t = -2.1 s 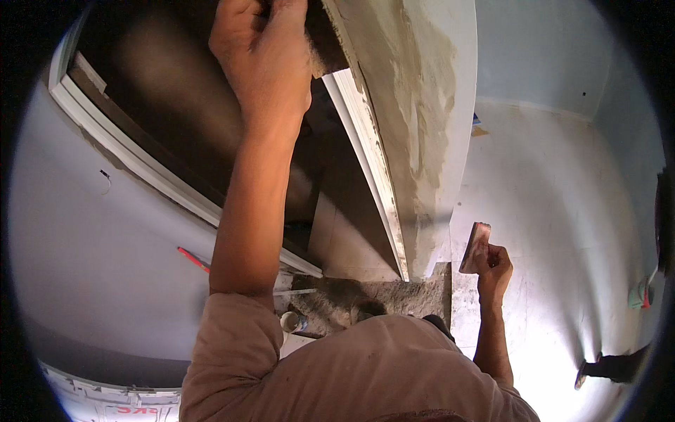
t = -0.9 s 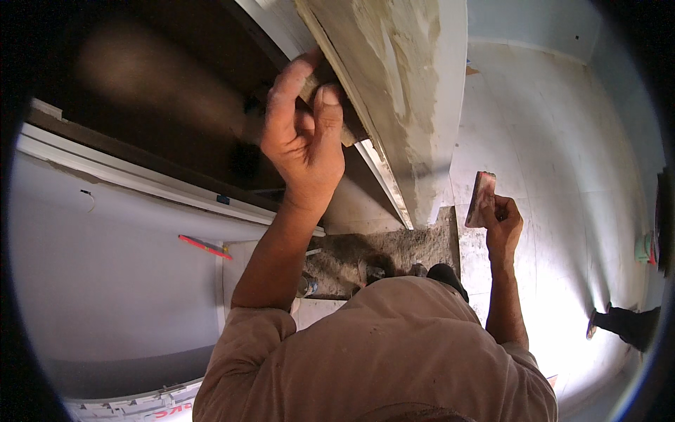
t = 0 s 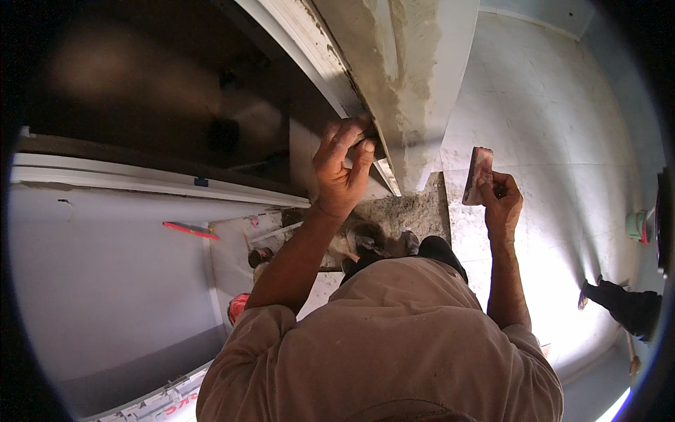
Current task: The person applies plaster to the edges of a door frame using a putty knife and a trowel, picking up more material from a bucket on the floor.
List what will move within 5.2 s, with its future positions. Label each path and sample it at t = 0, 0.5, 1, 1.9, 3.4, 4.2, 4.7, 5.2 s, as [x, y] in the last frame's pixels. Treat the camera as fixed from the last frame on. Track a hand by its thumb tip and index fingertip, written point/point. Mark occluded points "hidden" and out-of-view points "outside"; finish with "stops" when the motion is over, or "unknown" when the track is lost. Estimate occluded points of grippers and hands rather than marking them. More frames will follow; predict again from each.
rectangular plastering trowel: [369, 132] [370, 192] [318, 206] [259, 225] [268, 218] [264, 214] [276, 206] [270, 201]
small pink putty knife: [478, 175] [471, 183] [369, 211] [401, 45] [399, 88] hidden hidden [407, 70]
left hand: [370, 143]/[364, 122] [364, 189]/[364, 173] [298, 197]/[319, 186] [245, 225]/[247, 205] [251, 214]/[256, 200] [250, 213]/[250, 195] [259, 202]/[264, 188] [251, 191]/[260, 179]
right hand: [483, 178]/[487, 178] [478, 186]/[480, 183] [377, 218]/[381, 204] [398, 72]/[420, 70] [404, 90]/[399, 56] unknown

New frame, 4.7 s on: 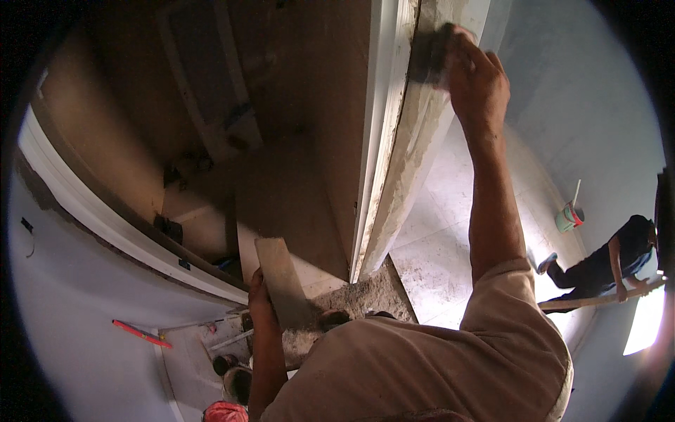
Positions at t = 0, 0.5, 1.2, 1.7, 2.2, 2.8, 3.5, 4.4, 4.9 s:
rectangular plastering trowel: [283, 282] [279, 275] [340, 224] hidden hidden hidden outside [385, 16] [379, 91]
small pink putty knife: [445, 55] [416, 148] [367, 209] [432, 174] [451, 181] [448, 181] [447, 190] [462, 264] [463, 274]
left hand: [267, 278]/[268, 266] [261, 265]/[266, 256] [317, 209]/[328, 203] unknown
right hand: [454, 50]/[454, 33] [420, 144]/[423, 122] [380, 224]/[381, 210] [436, 179]/[442, 184] [454, 180]/[455, 185] [455, 178]/[453, 185] [454, 186]/[452, 193] [467, 262]/[468, 264] [469, 270]/[469, 273]

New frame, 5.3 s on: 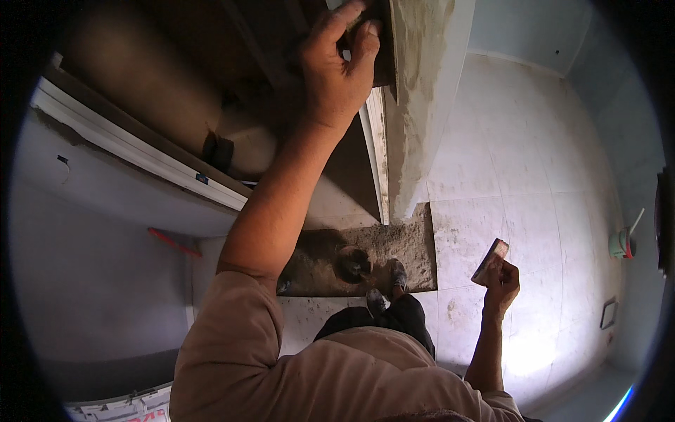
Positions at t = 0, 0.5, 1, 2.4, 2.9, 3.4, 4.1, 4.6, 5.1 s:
rectangular plastering trowel: [384, 42] [395, 97] [393, 121] [370, 77] hidden [385, 88] [403, 182] [402, 205] [372, 277]
small pink putty knife: [490, 262] [493, 260] [495, 257] [495, 246] [497, 245] [490, 244] [492, 247] [496, 244] [468, 272]
left hand: [367, 26]/[358, 5] [388, 108]/[388, 91] [387, 134]/[384, 119] [353, 108]/[331, 60] unknown
right hand: [496, 263]/[498, 264] [497, 258]/[501, 262] [499, 256]/[502, 260] [502, 247]/[503, 250] [506, 247]/[507, 248] [496, 246]/[499, 244] [495, 251]/[501, 247] [500, 247]/[505, 244] [470, 266]/[471, 267]

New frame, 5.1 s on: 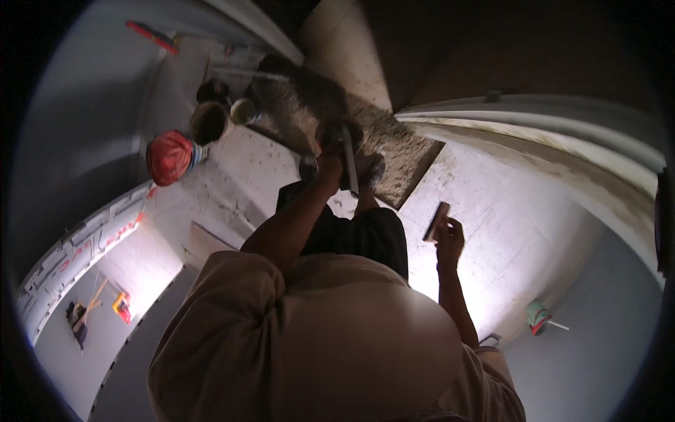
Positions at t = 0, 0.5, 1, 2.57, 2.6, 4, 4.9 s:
rectangular plastering trowel: [349, 160] [323, 222] [325, 225] [297, 35] [293, 33] [277, 38] [286, 44]
small pink putty knife: [437, 223] [354, 158] [341, 140] [533, 123] [537, 116] hidden hidden
left hand: [343, 150]/[347, 144] [311, 211]/[320, 213] [317, 219]/[325, 219] [273, 16]/[298, 18] [272, 17]/[295, 19] [256, 20]/[280, 19] unknown
right hand: [442, 219]/[442, 220] [354, 152]/[361, 149] [344, 132]/[350, 130] [535, 144]/[552, 128] [537, 134]/[559, 125] unknown

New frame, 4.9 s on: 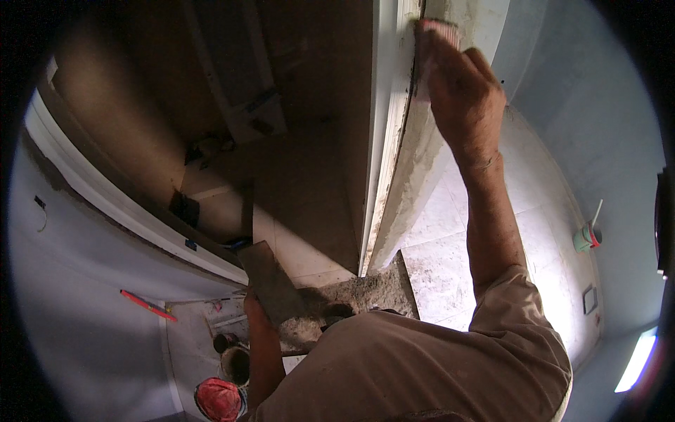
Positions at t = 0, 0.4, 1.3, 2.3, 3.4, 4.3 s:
rectangular plastering trowel: [274, 277] [276, 278] [277, 273] [310, 263] [282, 282] [271, 288]
small pink putty knife: [432, 53] [440, 12] [459, 52] [457, 54] [448, 13] [426, 150]
right hand: [436, 70]/[433, 49] [448, 25]/[442, 1] [463, 58]/[454, 33] [462, 61]/[464, 40] [454, 13]/outside [429, 154]/[428, 133]

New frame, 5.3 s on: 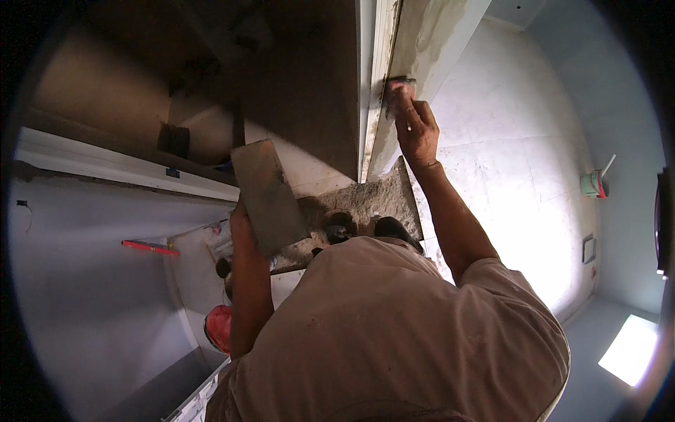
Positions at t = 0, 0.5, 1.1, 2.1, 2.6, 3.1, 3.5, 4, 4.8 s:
rectangular plastering trowel: [269, 196] [292, 186] [328, 191] [291, 259] [294, 249] [305, 218] [335, 154] [302, 176] [279, 199]
small pink putty knife: [398, 95] [372, 175] [368, 155] [385, 134] [390, 135] [380, 160] [359, 135] hidden hidden
left hand: [246, 192]/[262, 183] [271, 180]/[283, 173] [312, 168]/[325, 164] [276, 249]/[284, 245] [280, 242]/[287, 232] [288, 205]/[301, 197] [306, 148]/[323, 143] [287, 169]/[295, 153] [257, 193]/[264, 178]
right hand: [403, 117]/[401, 94] [382, 181]/[375, 158] [379, 167]/[374, 144] [387, 145]/[387, 137] [392, 141]/[390, 132] [386, 161]/[386, 148] [375, 151]/[382, 143] unknown

